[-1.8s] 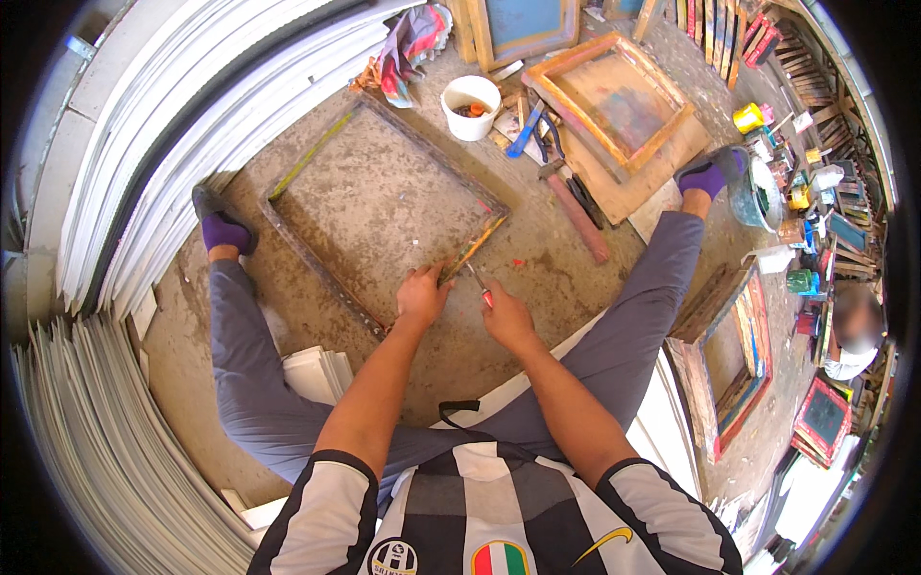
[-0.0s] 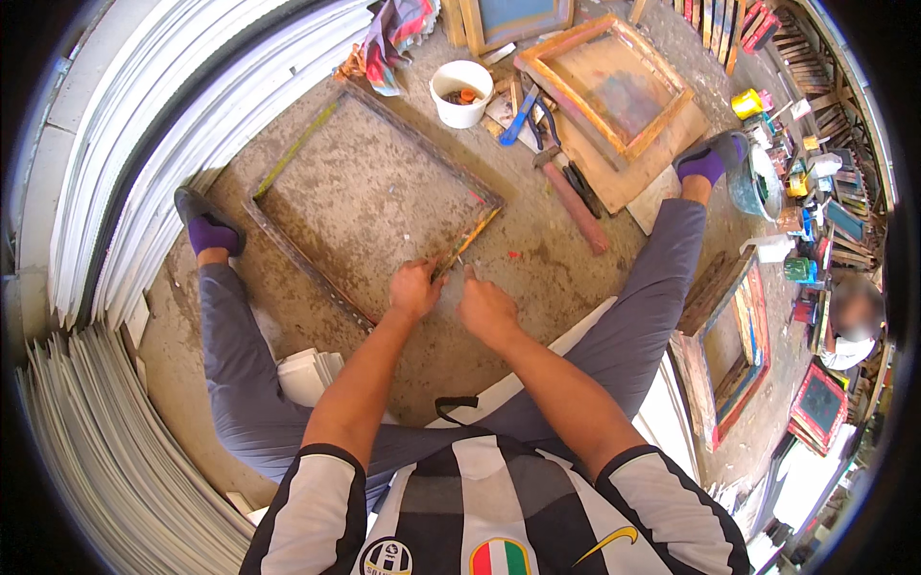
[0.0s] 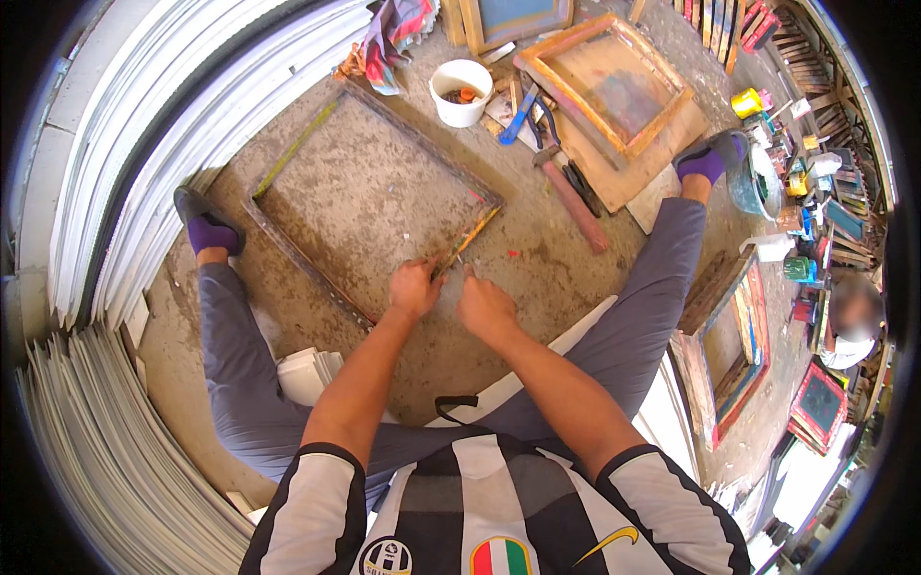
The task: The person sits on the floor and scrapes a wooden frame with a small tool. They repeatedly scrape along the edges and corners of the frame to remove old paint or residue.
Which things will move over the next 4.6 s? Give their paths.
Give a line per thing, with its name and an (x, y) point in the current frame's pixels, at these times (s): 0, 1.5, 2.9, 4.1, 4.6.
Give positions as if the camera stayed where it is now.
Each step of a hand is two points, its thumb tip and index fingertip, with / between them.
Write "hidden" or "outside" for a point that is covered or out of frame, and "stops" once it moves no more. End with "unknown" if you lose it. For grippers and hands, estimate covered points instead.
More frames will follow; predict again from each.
red-handled screwdriver: (472, 279) (483, 283) (463, 289) (471, 301) (471, 298)
left hand: (444, 280)/(438, 257) (439, 282)/(428, 263) (436, 288)/(426, 272) stops

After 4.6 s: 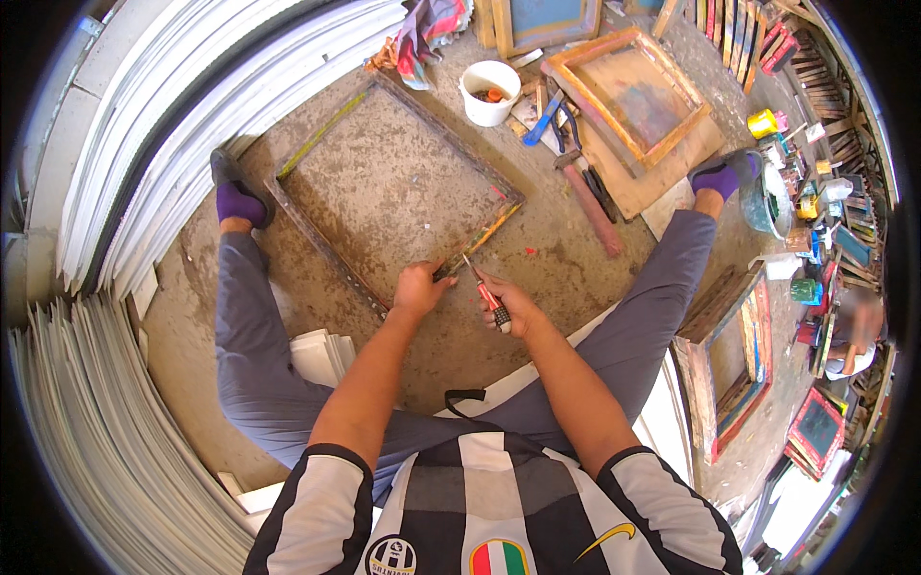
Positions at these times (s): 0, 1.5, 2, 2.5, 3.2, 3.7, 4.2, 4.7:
red-handled screwdriver: (486, 293) (466, 303) (460, 300) (462, 301) (466, 313) (485, 313) (470, 305) (453, 312)
left hand: (454, 281)/(441, 264) (436, 294)/(424, 279) (436, 296)/(426, 279) (435, 293)/(424, 278) (437, 296)/(425, 277) (429, 310)/(418, 281) (429, 319)/(429, 282) (423, 303)/(412, 284)
right hand: (485, 281)/(474, 273) (467, 314)/(463, 289) (460, 320)/(464, 288) (458, 318)/(461, 293) (465, 301)/(454, 294) (478, 302)/(473, 288) (465, 311)/(462, 287) (452, 321)/(449, 294)

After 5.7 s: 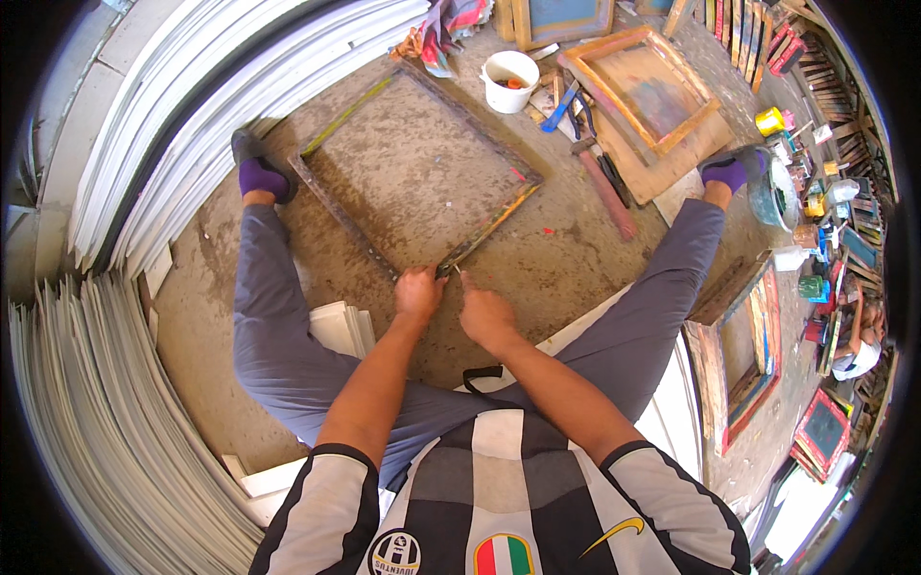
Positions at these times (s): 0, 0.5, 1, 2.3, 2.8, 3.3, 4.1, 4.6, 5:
red-handled screwdriver: (471, 289) (468, 291) (464, 294) (474, 305) (502, 276) (504, 264) (500, 266) (498, 265) (491, 267)
left hand: (444, 282)/(435, 265) (446, 283)/(437, 266) (444, 281)/(434, 266) (445, 280)/(432, 265) (429, 286)/(422, 268) (452, 270)/(433, 248) (470, 260)/(454, 242) (466, 259)/(456, 242) (461, 261)/(456, 243)
right hand: (471, 309)/(469, 274) (469, 309)/(472, 275) (461, 303)/(464, 278) (469, 289)/(463, 274) (494, 288)/(489, 259) (511, 275)/(502, 245) (499, 278)/(499, 253) (497, 278)/(497, 255) (487, 280)/(490, 254)

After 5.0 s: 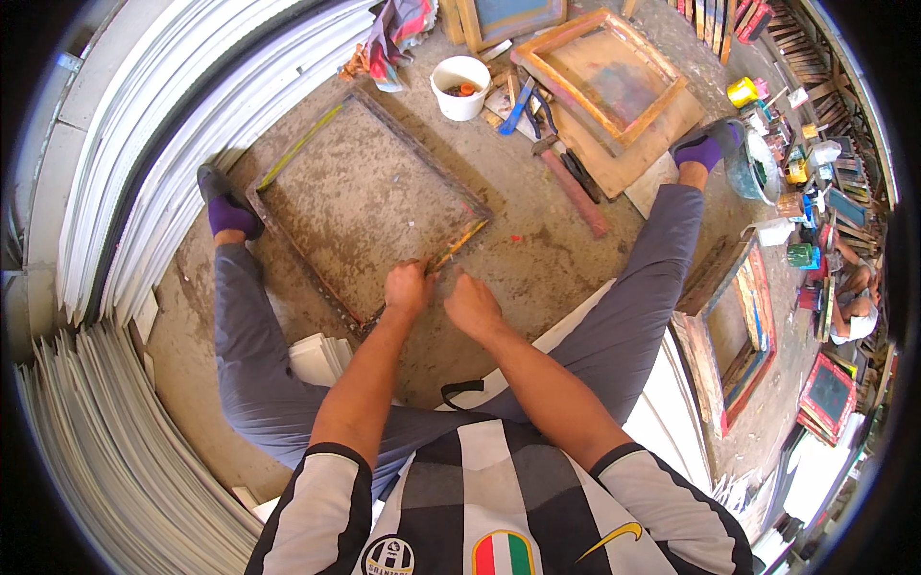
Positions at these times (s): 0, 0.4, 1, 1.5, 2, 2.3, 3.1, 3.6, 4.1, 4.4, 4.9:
right hand: (459, 295)/(460, 267) (460, 285)/(459, 265) (458, 295)/(464, 269) (454, 291)/(457, 270) (461, 293)/(462, 271) (460, 286)/(459, 269) (472, 277)/(469, 259) (477, 282)/(475, 261) (474, 282)/(472, 261) (473, 283)/(471, 262) (452, 275)/(456, 269)

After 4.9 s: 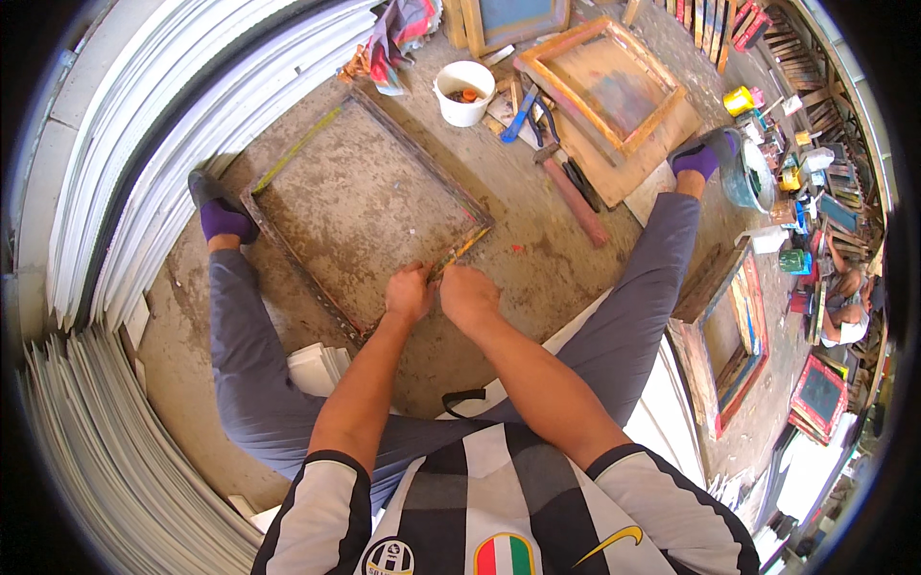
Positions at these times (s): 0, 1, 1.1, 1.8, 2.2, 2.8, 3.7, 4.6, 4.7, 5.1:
red-handled screwdriver: (459, 277) (460, 280) (461, 281) (467, 289) (475, 286) (475, 283) (475, 277) stops
left hand: (435, 285)/(430, 264) (431, 286)/(425, 266) (432, 285)/(426, 265) (432, 285)/(423, 263) (435, 284)/(435, 260) (434, 283)/(425, 265) (437, 286)/(426, 270) (454, 268)/(442, 250) stops
right hand: (452, 284)/(456, 278) (455, 293)/(459, 272) (455, 292)/(460, 270) (466, 281)/(461, 266) (472, 294)/(468, 272) (478, 295)/(471, 269) (477, 278)/(461, 265) (482, 285)/(478, 261) stops

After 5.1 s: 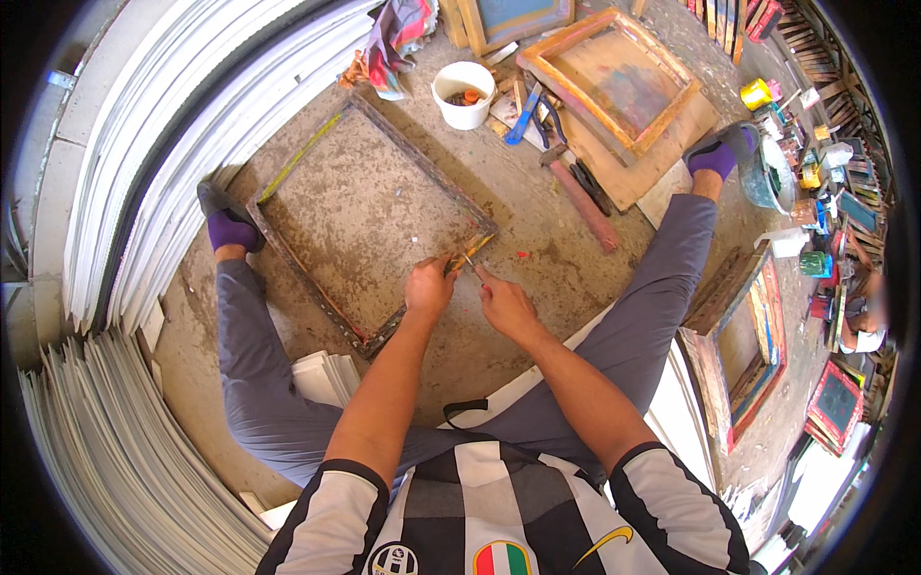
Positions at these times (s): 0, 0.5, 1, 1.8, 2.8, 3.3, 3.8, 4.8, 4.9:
right hand: (484, 292)/(481, 268) (469, 287)/(472, 276) (473, 298)/(476, 271) (476, 297)/(478, 270) (477, 290)/(475, 265) (482, 284)/(471, 273) (496, 300)/(499, 273) (488, 300)/(498, 297) (490, 300)/(499, 299)

